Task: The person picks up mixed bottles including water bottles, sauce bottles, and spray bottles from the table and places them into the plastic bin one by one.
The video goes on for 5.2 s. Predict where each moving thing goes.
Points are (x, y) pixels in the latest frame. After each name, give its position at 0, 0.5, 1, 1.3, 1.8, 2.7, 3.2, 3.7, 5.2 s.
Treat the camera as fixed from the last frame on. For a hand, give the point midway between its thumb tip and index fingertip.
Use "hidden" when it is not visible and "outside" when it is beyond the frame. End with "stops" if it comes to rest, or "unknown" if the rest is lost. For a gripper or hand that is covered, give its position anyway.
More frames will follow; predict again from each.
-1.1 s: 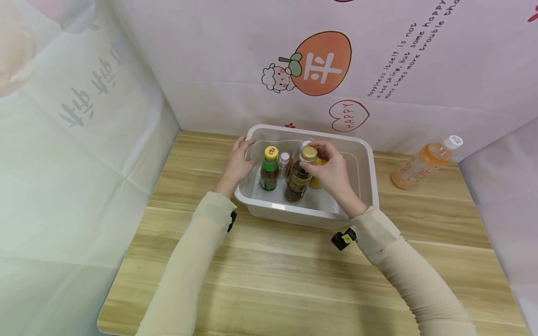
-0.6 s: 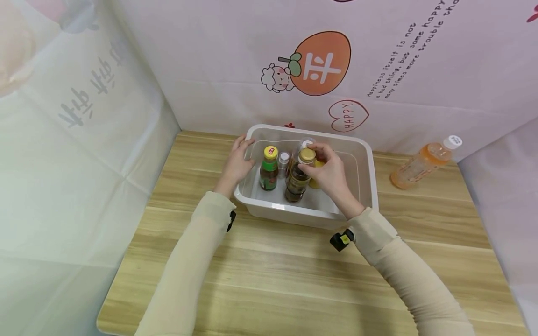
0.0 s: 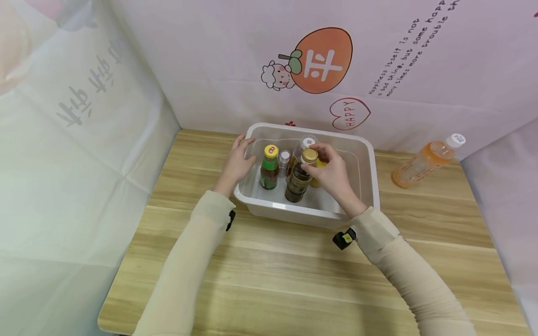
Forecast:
right hand: (312, 157) (311, 157) (314, 159) (323, 156) (380, 133) (468, 129) (466, 139) (463, 136) (473, 154)

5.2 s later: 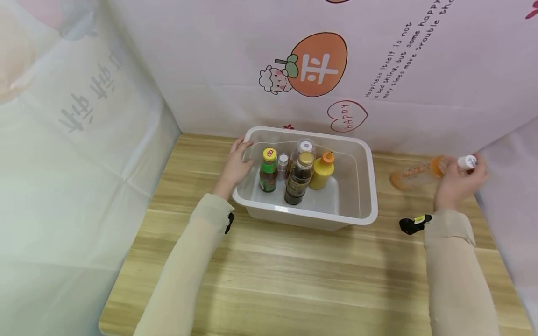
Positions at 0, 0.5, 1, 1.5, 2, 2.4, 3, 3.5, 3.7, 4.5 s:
orange drink bottle with white cap: (427, 172) (428, 177) (430, 155) (430, 145) (418, 141) (383, 153) (355, 170) (336, 180) (332, 182) (325, 185)
right hand: (470, 156) (467, 156) (474, 130) (484, 107) (472, 101) (419, 116) (376, 138) (356, 152) (350, 157) (343, 164)

